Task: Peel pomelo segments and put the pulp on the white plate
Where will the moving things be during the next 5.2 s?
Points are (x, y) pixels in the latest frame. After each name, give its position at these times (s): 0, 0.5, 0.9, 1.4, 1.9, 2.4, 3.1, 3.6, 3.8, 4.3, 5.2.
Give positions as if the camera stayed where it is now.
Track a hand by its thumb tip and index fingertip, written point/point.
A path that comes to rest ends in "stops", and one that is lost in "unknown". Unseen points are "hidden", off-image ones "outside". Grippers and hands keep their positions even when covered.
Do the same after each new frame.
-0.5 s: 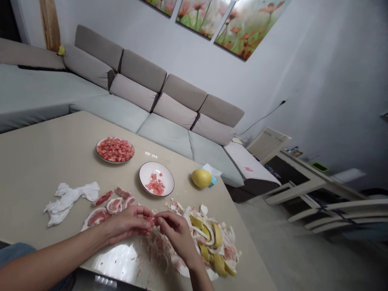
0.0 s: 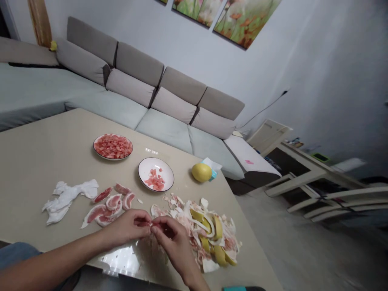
pink pomelo segment: (150, 226) (153, 239) (155, 235) (152, 238) (151, 237) (149, 235) (150, 233) (153, 225) (152, 226) (155, 228) (153, 233)
left hand: (156, 231)/(153, 230) (154, 240)/(154, 243) (153, 225)/(156, 227) (149, 234)/(154, 235) (147, 233)/(151, 236) (145, 231)/(149, 235) (147, 233)/(151, 234) (150, 222)/(153, 227) (148, 222)/(155, 226) (151, 223)/(152, 230) (154, 227)/(152, 229)
right hand: (152, 227)/(152, 224) (157, 239)/(155, 238) (160, 246)/(161, 236) (156, 242)/(154, 240) (155, 241)/(151, 238) (152, 235)/(151, 234) (153, 233)/(152, 234) (165, 230)/(162, 224) (165, 229)/(162, 225) (160, 230)/(156, 223) (156, 232)/(157, 233)

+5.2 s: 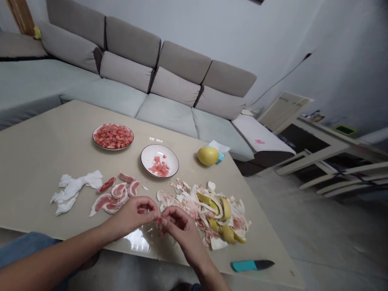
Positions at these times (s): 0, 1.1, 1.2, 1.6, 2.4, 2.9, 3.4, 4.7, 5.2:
pink pomelo segment: (158, 220) (161, 216) (161, 216) (159, 215) (157, 217) (157, 218) (158, 218) (142, 195) (144, 191)
left hand: (159, 214)/(157, 216) (158, 216)/(159, 217) (159, 217)/(159, 217) (157, 213)/(159, 214) (155, 215)/(160, 217) (160, 212)/(157, 216) (159, 212)/(157, 215) (149, 190)/(146, 196) (153, 188)/(150, 192)
right hand: (161, 219)/(163, 219) (168, 211)/(169, 213) (170, 211)/(170, 212) (163, 216)/(162, 217) (160, 219)/(159, 220) (162, 221)/(161, 220) (165, 216)/(165, 215) (168, 169)/(163, 167) (167, 173)/(163, 166)

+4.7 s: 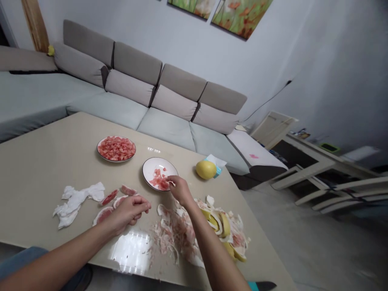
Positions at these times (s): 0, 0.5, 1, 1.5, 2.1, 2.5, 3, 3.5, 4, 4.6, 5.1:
pink pomelo segment: (145, 209) (148, 205) (158, 202) (163, 169) (168, 227) (163, 233) (166, 244) (162, 231) (162, 233) (163, 243) (168, 237)
left hand: (153, 203)/(149, 209) (156, 202)/(153, 205) (168, 195)/(159, 202) (171, 168)/(167, 166) (173, 237)/(171, 207) (167, 238)/(166, 216) (168, 243)/(166, 237) (164, 228)/(161, 221) (165, 234)/(163, 229) (162, 244)/(161, 238) (166, 237)/(165, 235)
right hand: (169, 182)/(165, 180) (169, 186)/(165, 180) (174, 213)/(171, 216) unknown

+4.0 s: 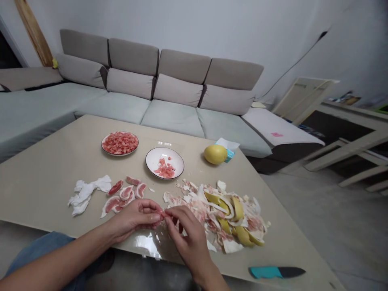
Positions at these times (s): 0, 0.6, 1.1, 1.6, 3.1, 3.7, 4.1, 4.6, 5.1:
pink pomelo segment: (161, 217) (160, 226) (166, 220) (159, 222) (160, 219) (160, 194) (157, 161) (155, 188) (158, 212)
left hand: (162, 217)/(162, 213) (159, 226)/(160, 222) (163, 221)/(164, 219) (157, 221)/(160, 226) (164, 221)/(164, 221) (163, 190)/(162, 193) (162, 155)/(162, 154) (156, 181)/(156, 178) (164, 219)/(162, 202)
right hand: (168, 219)/(164, 213) (171, 221)/(166, 227) (175, 215)/(169, 215) (161, 221)/(158, 219) (162, 217)/(161, 215) (173, 187)/(170, 189) (169, 157)/(170, 155) (167, 181)/(161, 182) (166, 205)/(163, 211)

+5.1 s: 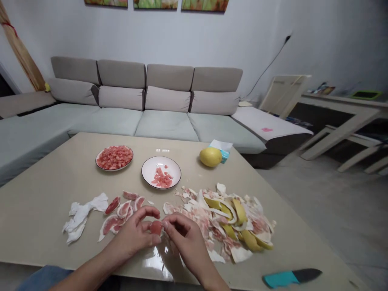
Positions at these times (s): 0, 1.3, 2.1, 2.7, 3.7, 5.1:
pink pomelo segment: (156, 228) (156, 226) (160, 228) (159, 230) (158, 243) (151, 244)
left hand: (162, 236)/(159, 217) (155, 232)/(162, 219) (161, 233)/(163, 221) (159, 230)/(161, 222) (162, 234)/(164, 240) (154, 237)/(158, 238)
right hand: (163, 220)/(161, 226) (163, 226)/(158, 231) (162, 225)/(160, 234) (161, 239)/(157, 223) (165, 231)/(162, 238) (169, 235)/(168, 240)

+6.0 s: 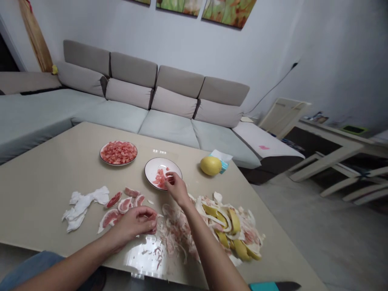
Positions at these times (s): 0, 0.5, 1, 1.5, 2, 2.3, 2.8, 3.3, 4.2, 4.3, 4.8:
pink pomelo segment: (152, 224) (155, 224) (160, 229) (162, 236) (159, 240) (159, 241) (159, 228) (158, 234) (162, 237) (163, 235) (164, 232)
left hand: (159, 222)/(157, 219) (158, 226)/(160, 223) (163, 234)/(165, 227) (166, 234)/(163, 227) (167, 233)/(163, 227) (166, 234)/(163, 228) (165, 232)/(162, 221) (165, 236)/(164, 229) (167, 243)/(165, 235) (167, 242)/(164, 231) (165, 236)/(163, 228)
right hand: (165, 180)/(166, 176) (159, 224)/(158, 227) (165, 225)/(165, 234) (168, 226)/(168, 236) (173, 229)/(170, 235) (174, 229)/(171, 236) (165, 229)/(162, 232) (187, 225)/(180, 224) (168, 237)/(165, 232) (165, 239)/(163, 237) (168, 236)/(164, 232)

